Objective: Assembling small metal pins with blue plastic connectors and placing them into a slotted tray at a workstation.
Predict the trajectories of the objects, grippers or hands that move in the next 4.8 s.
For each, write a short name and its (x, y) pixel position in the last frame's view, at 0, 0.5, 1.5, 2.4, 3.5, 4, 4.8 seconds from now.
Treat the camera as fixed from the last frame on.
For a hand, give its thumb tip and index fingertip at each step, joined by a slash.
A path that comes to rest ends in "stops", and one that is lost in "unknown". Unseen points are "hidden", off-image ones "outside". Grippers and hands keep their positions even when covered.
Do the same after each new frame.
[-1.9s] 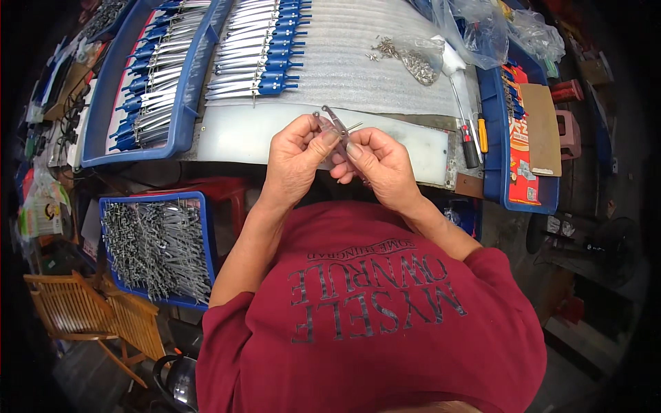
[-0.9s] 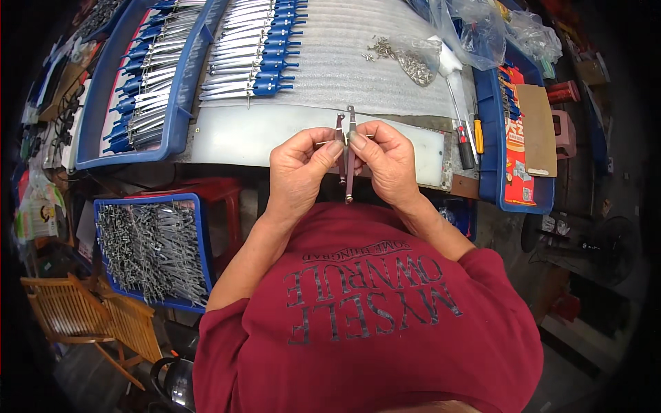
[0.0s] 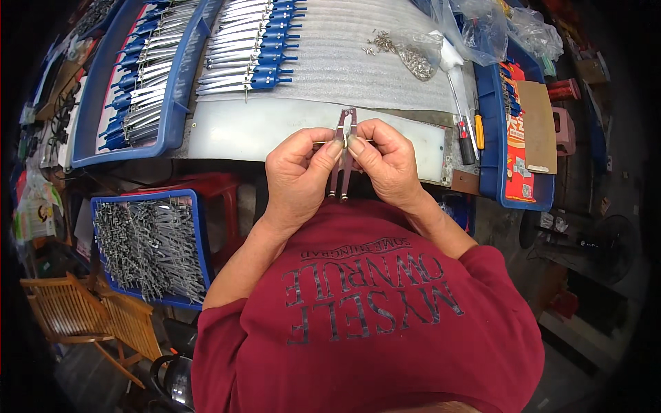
left hand: (338, 145)/(340, 137) (334, 143)/(338, 133) (337, 141)/(342, 133) (346, 150)/(350, 146) (349, 147)/(353, 149) (343, 147)/(345, 139) (344, 148)/(344, 143)
right hand: (350, 142)/(347, 142) (351, 136)/(345, 139) (349, 139)/(348, 141) (359, 131)/(361, 129) (371, 117)/(371, 120) (372, 116)/(366, 117) (368, 123)/(372, 127)

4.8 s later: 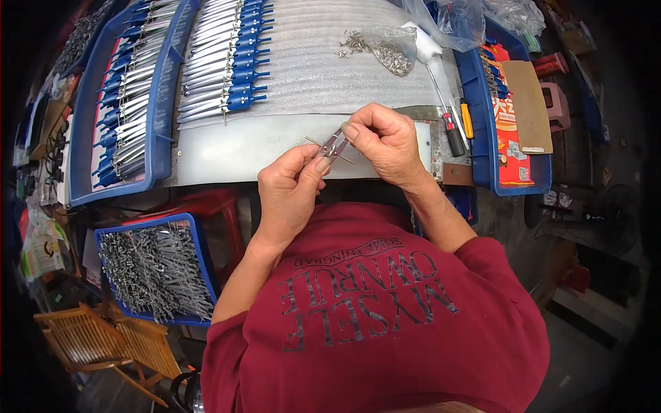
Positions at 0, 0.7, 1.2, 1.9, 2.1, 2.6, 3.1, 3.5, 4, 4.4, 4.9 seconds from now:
metal compass legs with cross pin: (328, 152) (325, 147) (326, 151) (325, 156) (328, 145) (322, 142) (331, 170) (332, 176) (326, 157) (324, 160) (330, 159)
left hand: (324, 159)/(325, 153) (325, 158)/(317, 142) (321, 163)/(320, 160) (316, 146)/(325, 163) (332, 161)/(330, 160) (318, 157)/(312, 144) (323, 183)/(327, 176) (325, 182)/(336, 191) (322, 169)/(318, 154) stops
right hand: (344, 130)/(350, 133) (344, 127)/(351, 135) (340, 134)/(343, 143) (346, 125)/(351, 136) (347, 122)/(351, 133) (354, 119)/(349, 134) (357, 160)/(351, 148) (351, 167)/(355, 160) (344, 143)/(348, 152) (359, 134)/(355, 152) (353, 145)/(353, 157)

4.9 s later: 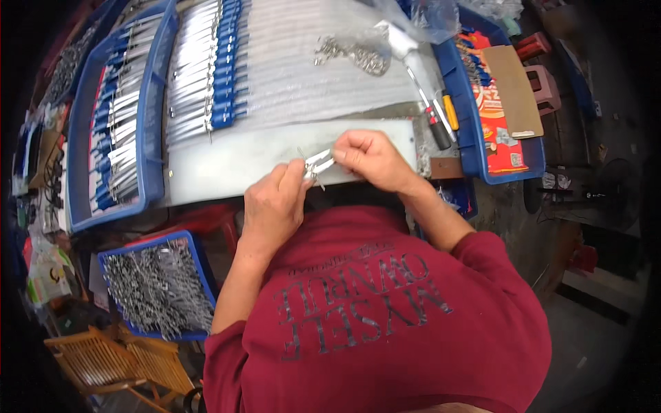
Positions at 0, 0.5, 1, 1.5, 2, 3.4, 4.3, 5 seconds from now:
metal compass legs with cross pin: (313, 167) (321, 157) (310, 142) (310, 147) (311, 144) (317, 154) (323, 163) (326, 170)
blue plastic connector cap: hidden hidden hidden hidden (411, 22) (354, 133) (345, 152) (344, 164)
left hand: (307, 179)/(302, 166) (313, 169)/(314, 153) (303, 155)/(302, 141) (302, 160)/(301, 142) (308, 156)/(303, 139) (315, 167)/(309, 153) (320, 176)/(313, 160) (321, 183)/(319, 163)
right hand: (334, 151)/(335, 162) (340, 146)/(346, 155) (416, 10)/(414, 12) (393, 28)/(398, 27) (415, 8)/(411, 12) (368, 113)/(365, 118) (358, 134)/(359, 136) (349, 177)/(340, 153)

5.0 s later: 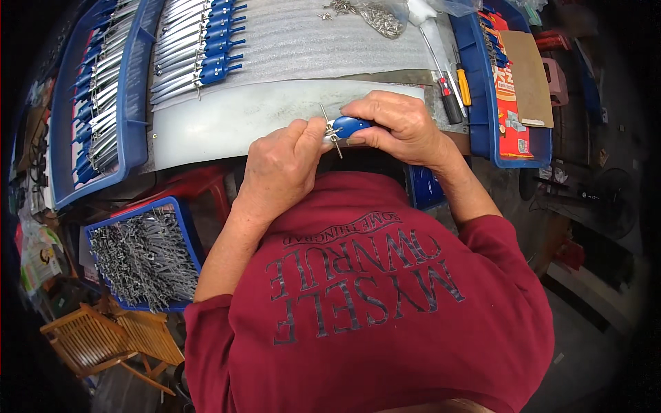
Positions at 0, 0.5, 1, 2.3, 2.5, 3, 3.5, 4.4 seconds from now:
metal compass legs with cross pin: (329, 132) (328, 129) (328, 126) (323, 123) (324, 122) (310, 110) (309, 106) (310, 103)
blue plastic connector cap: (350, 127) (351, 120) (352, 117) (347, 113) (347, 112) (332, 98) (330, 93) (331, 92)
left hand: (322, 146)/(322, 123) (323, 142)/(321, 119) (324, 139)/(321, 119) (315, 135)/(316, 116) (317, 135)/(315, 116) (305, 122)/(300, 103) (303, 117)/(300, 101) (309, 116)/(301, 103)
right hand: (354, 141)/(346, 114) (355, 133)/(350, 105) (357, 132)/(352, 104) (360, 128)/(354, 88) (360, 127)/(354, 87) (377, 82)/(371, 64) (340, 23)/(340, 18) (350, 65)/(358, 67)

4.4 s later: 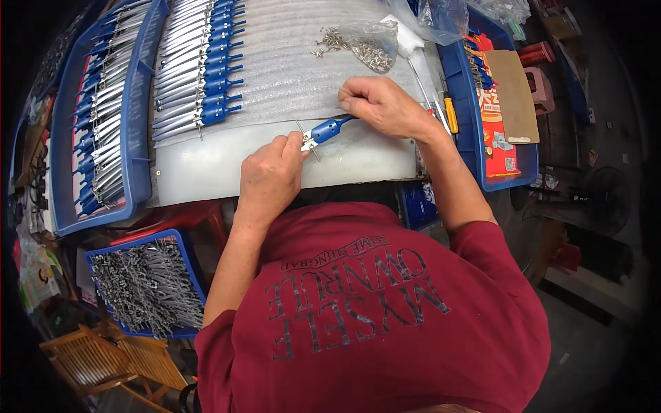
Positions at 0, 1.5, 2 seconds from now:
right hand: (344, 103)/(350, 105) (340, 123)/(341, 122) (336, 123)/(341, 120)

